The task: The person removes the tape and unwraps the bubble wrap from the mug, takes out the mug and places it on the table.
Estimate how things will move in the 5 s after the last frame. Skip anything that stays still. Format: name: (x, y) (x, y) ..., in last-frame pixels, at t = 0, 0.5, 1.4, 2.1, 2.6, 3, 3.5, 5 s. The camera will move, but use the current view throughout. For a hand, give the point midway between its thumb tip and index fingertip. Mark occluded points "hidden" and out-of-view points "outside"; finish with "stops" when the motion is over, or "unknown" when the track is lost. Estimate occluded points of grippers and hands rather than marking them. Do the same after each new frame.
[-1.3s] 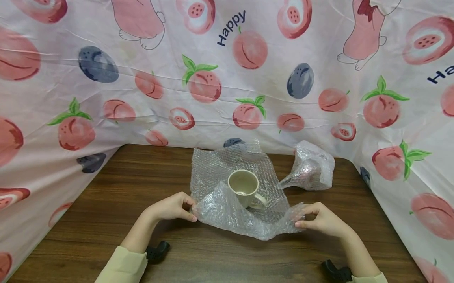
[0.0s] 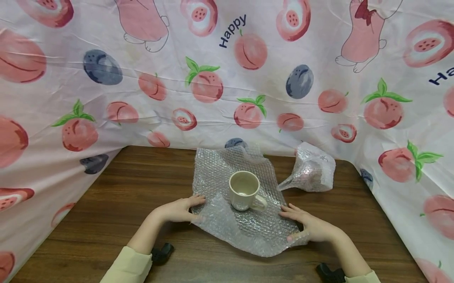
clear bubble wrap sheet: (241, 204) (241, 205) (240, 209) (239, 213) stops

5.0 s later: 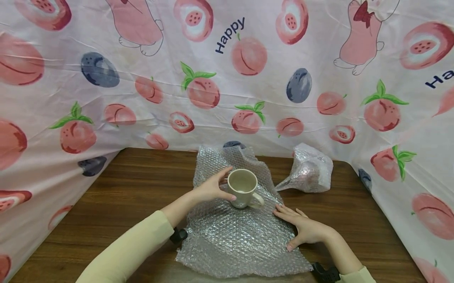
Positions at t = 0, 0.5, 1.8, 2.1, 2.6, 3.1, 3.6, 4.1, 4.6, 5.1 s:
cream ceramic mug: (243, 188) (242, 188) (243, 188) (242, 188) (236, 182) (230, 178) (218, 175) (207, 173) (198, 171) (187, 168)
left hand: (226, 181) (231, 182) (232, 185) (231, 183) (225, 178) (219, 174) (208, 172) (198, 171) (190, 168) (179, 165)

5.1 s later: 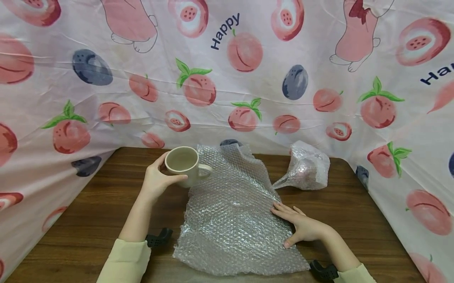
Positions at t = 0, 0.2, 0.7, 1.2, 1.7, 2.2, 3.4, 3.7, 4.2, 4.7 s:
cream ceramic mug: (183, 167) (179, 166) (171, 166) (166, 167) (164, 169) stops
left hand: (175, 164) (171, 163) (162, 161) (158, 163) (156, 164) (155, 166) (154, 167) (154, 167) (150, 165) (155, 159)

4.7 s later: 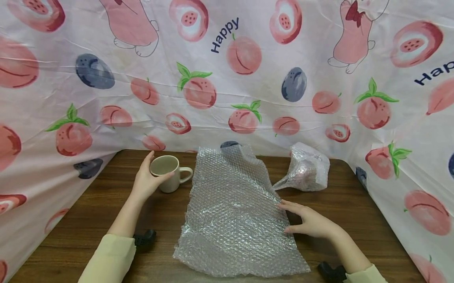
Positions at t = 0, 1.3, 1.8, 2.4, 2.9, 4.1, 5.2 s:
left hand: (156, 161) (212, 155) (239, 157) (259, 153) (269, 155) (281, 166) (291, 172)
right hand: (273, 216) (297, 184) (304, 173) (311, 164) (316, 157) (316, 162) (309, 167)

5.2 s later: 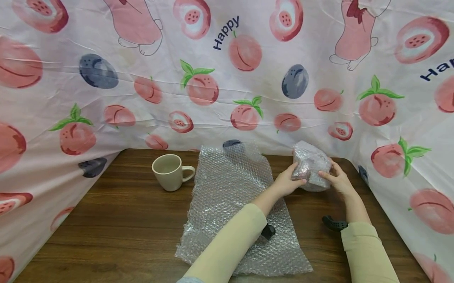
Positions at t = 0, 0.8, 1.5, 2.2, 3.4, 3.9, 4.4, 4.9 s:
left hand: (293, 170) (292, 169) (292, 169) (293, 170) (296, 164) (293, 163) (288, 163) (279, 167)
right hand: (312, 164) (311, 167) (311, 167) (312, 168) (317, 162) (315, 161) (310, 161) (301, 165)

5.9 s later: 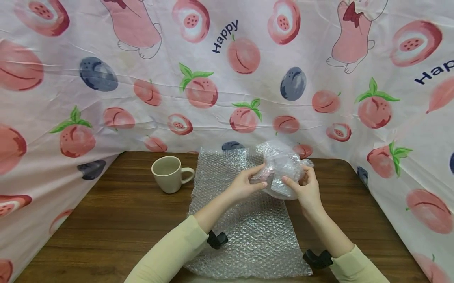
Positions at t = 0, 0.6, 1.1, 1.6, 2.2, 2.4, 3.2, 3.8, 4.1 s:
bubble-wrapped bundle: (282, 171) (271, 176) (266, 179) (261, 180) stops
left hand: (259, 173) (249, 179) (244, 181) (239, 182) (238, 185) (238, 186) (235, 186) (233, 180) (233, 177)
right hand: (281, 172) (271, 178) (266, 180) (261, 181) (261, 183) (262, 184) (264, 182) (264, 173) (262, 168)

